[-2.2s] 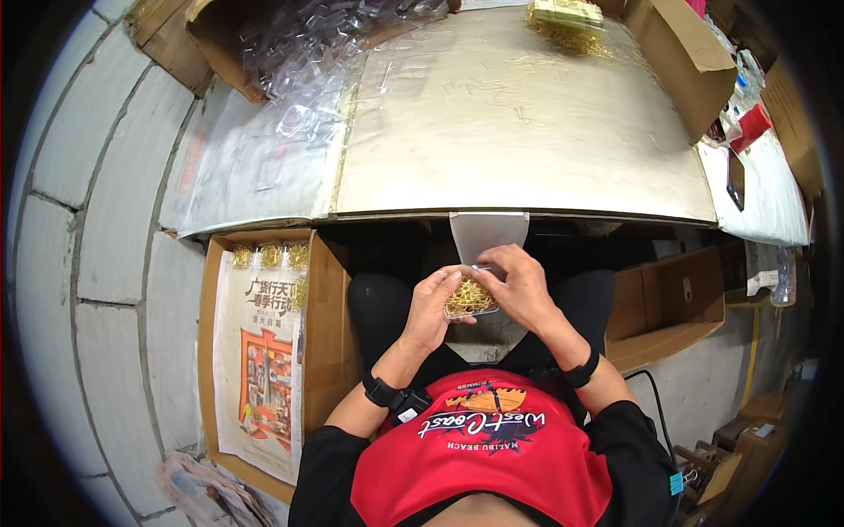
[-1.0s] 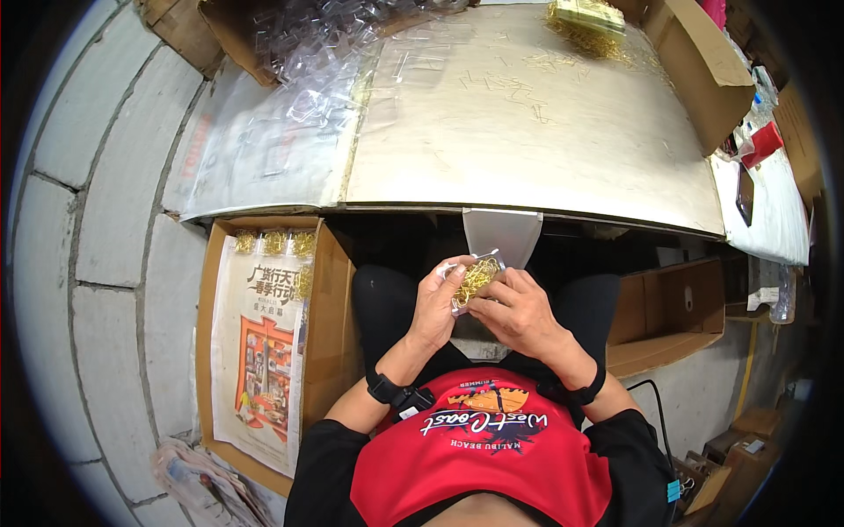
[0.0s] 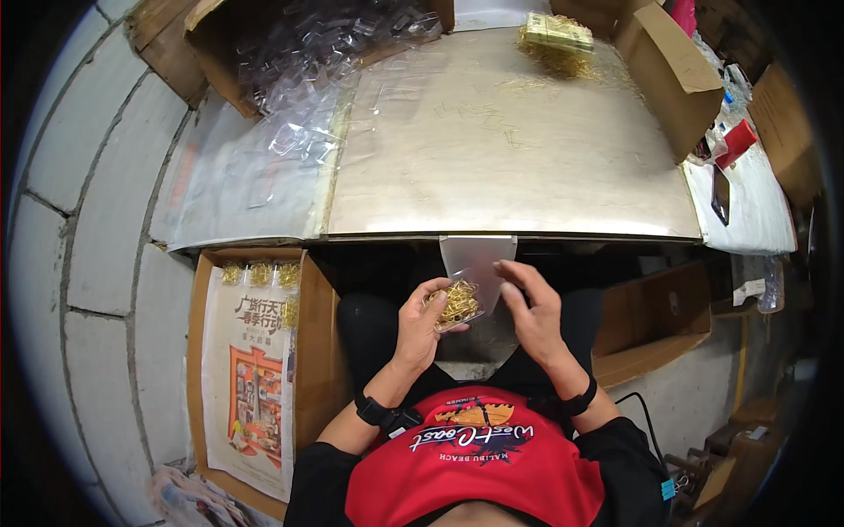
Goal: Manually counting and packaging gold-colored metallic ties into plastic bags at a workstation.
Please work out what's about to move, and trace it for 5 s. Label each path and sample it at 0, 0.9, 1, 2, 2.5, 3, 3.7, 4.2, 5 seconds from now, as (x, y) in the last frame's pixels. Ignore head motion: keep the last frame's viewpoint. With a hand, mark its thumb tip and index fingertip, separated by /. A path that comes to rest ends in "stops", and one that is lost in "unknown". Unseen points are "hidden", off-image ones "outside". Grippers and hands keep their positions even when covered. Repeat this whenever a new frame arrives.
clear plastic tray of gold clips: (458, 302) (494, 303) (494, 302) (422, 302) (350, 307) (301, 318) (263, 317) hidden hidden
left hand: (443, 293)/(452, 284) (507, 288)/(509, 281) (507, 288)/(510, 281) (383, 300)/(407, 286) (312, 317)/(324, 300) (252, 321)/(273, 309) (252, 314)/(256, 313) (318, 140)/(321, 135) (354, 118)/(340, 129)
right hand: (504, 288)/(500, 266) (533, 291)/(540, 289) (535, 290)/(542, 286) (485, 307)/(483, 286) (459, 314)/(452, 303) (429, 331)/(415, 316) (498, 290)/(492, 271) (602, 53)/(605, 43) (559, 123)/(558, 104)

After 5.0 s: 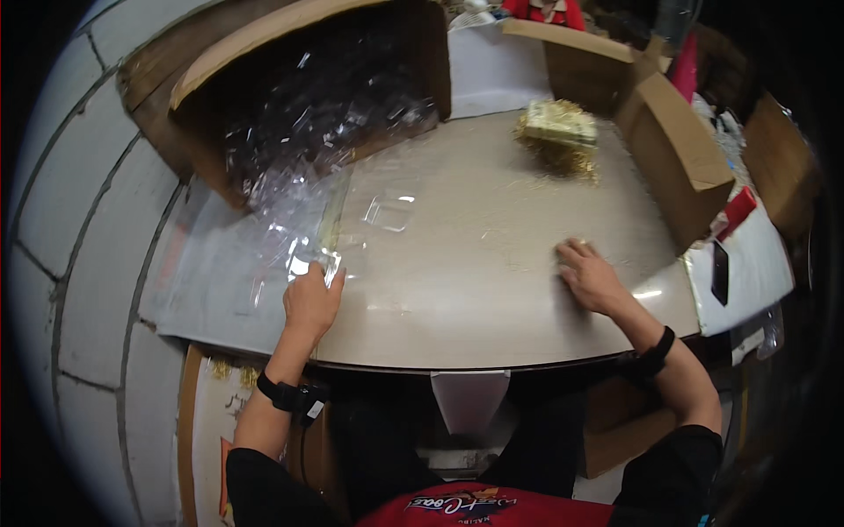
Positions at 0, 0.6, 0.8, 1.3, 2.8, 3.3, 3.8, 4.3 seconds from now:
clear plastic tray of gold clips: hidden hidden (350, 250) outside (455, 459) (447, 430) (458, 437) (460, 458)
left hand: (344, 269)/(329, 277) (363, 238)/(341, 231) (360, 260)/(349, 252) (430, 521)/(433, 512) (435, 432)/(463, 437) (444, 411)/(449, 412) (456, 425)/(460, 417) (450, 439)/(461, 437)
right hand: (573, 271)/(574, 242) (462, 238)/(466, 204) (492, 285)/(482, 252) (531, 303)/(548, 268) (486, 462)/(475, 449) (462, 168)/(470, 143) (520, 242)/(516, 218) (519, 320)/(529, 282)

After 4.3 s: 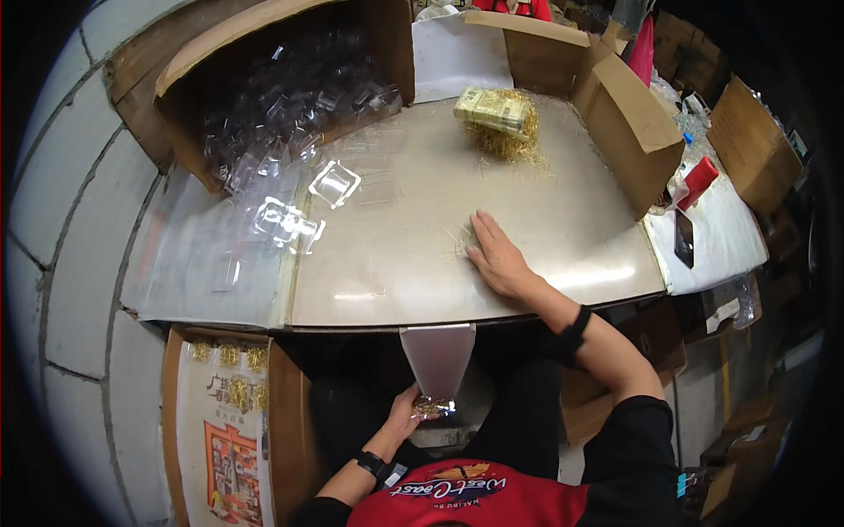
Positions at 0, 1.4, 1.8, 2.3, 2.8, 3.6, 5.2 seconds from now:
clear plastic tray of gold clips: (434, 407) (429, 416) (420, 430) (427, 424) (411, 410) (389, 399) (420, 416)
left hand: (421, 387)/(432, 385) (412, 393)/(431, 396) (404, 405)/(426, 410) (409, 402)/(428, 400) (393, 396)/(408, 391) (371, 392)/(379, 384) (397, 398)/(415, 402)
right hand: (466, 249)/(472, 218) (450, 407)/(440, 395) (429, 438)/(426, 406) (439, 425)/(430, 406) (429, 433)/(418, 409) (496, 257)/(502, 226) (501, 230)/(500, 205)

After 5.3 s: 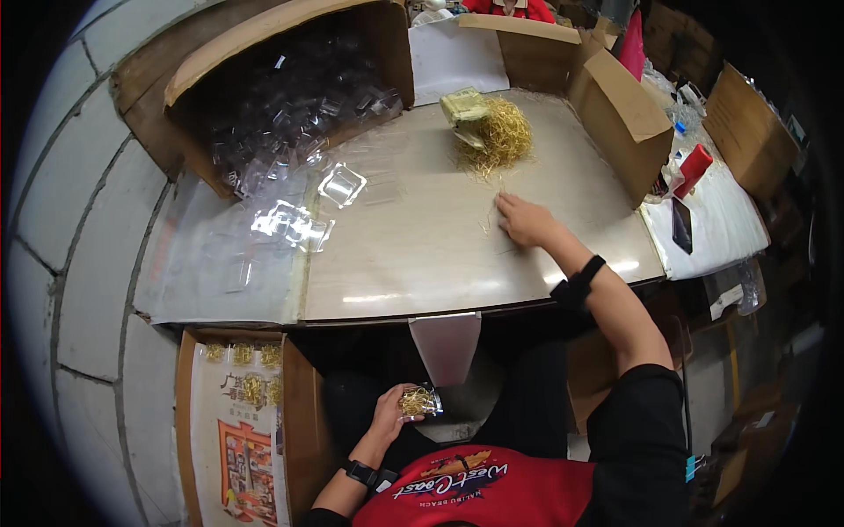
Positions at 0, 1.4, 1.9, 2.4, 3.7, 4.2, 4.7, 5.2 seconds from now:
clear plastic tray of gold clips: (419, 402) (420, 405) (430, 400) (425, 399) (403, 402) (423, 391) (430, 385) (436, 394)
left hand: (399, 385)/(417, 388) (402, 384)/(420, 388) (413, 379)/(430, 381) (404, 376)/(420, 381) (387, 376)/(410, 379) (411, 372)/(417, 373) (422, 373)/(423, 368) (414, 372)/(436, 376)
right hand: (501, 219)/(498, 196) (451, 265)/(468, 234) (396, 313)/(385, 294) (430, 287)/(421, 271) (417, 411)/(404, 394) (452, 390)/(451, 380) (447, 382)/(451, 386) (439, 373)/(440, 369)

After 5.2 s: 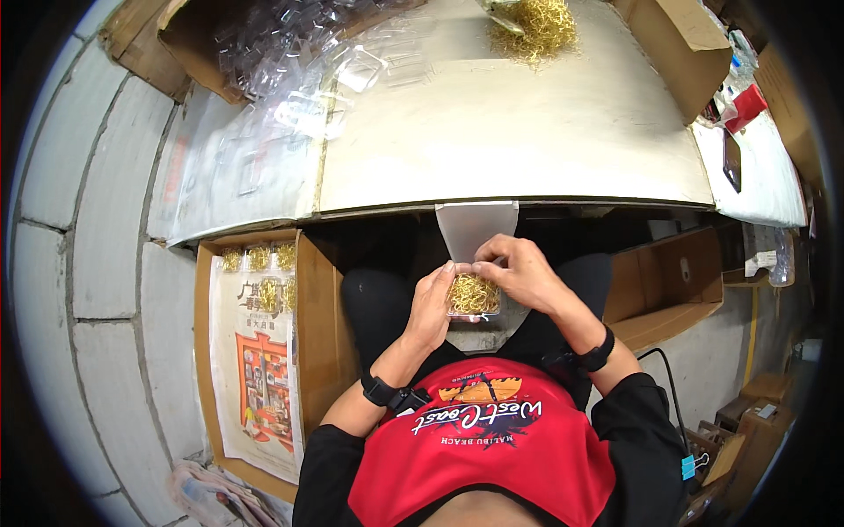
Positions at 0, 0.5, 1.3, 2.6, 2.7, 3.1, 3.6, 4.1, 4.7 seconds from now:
clear plastic tray of gold clips: (473, 294) (460, 278) (445, 279) (262, 290) (252, 287) stops
wrapped magnet block with clump of gold clips: (529, 22) (529, 22) (529, 22) (529, 22) (529, 22) (529, 22) outside outside (548, 26)
left hand: (448, 264)/(474, 271) (428, 256)/(453, 255) (406, 261)/(428, 258) (240, 298)/(229, 292) (231, 303)/(220, 297) (231, 274)/(233, 254) (297, 35)/(308, 38) outside outside
right hand: (479, 266)/(480, 261) (473, 274)/(470, 260) (449, 289)/(433, 253) (569, 353)/(572, 328) (583, 355)/(587, 331) (646, 204)/(653, 168) outside outside outside

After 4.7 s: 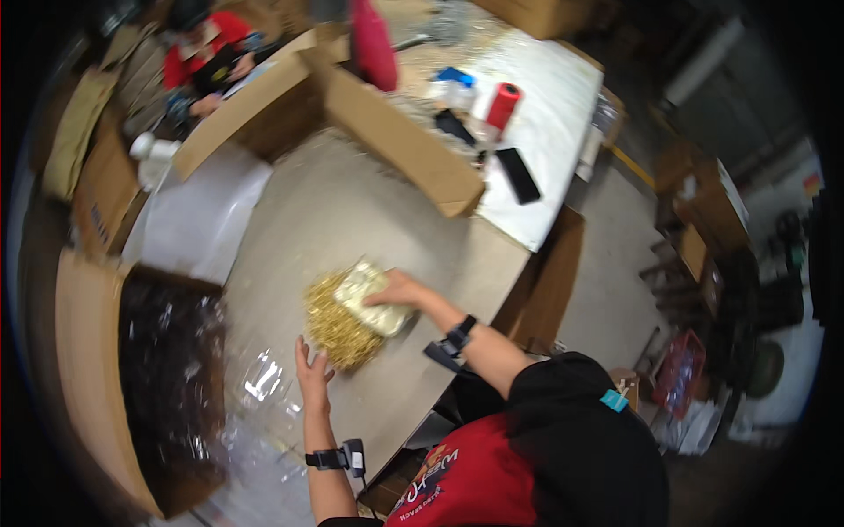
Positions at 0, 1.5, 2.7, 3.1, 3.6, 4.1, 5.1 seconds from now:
wrapped magnet block with clump of gold clips: (356, 311) (308, 264) (342, 316) (272, 369) (253, 345) (287, 283) (442, 247)
left hand: (322, 353)/(307, 343) (314, 508)/(304, 504) (291, 481)/(283, 456) (314, 512)/(291, 507) (291, 518)/(290, 526) (292, 511)/(288, 517) (307, 485)/(296, 489)
right hand: (366, 304)/(371, 292) (309, 304)/(305, 294) (336, 353)/(330, 346) (272, 395)/(268, 390) (255, 391)/(252, 388) (284, 331)/(281, 323) (444, 282)/(440, 267)

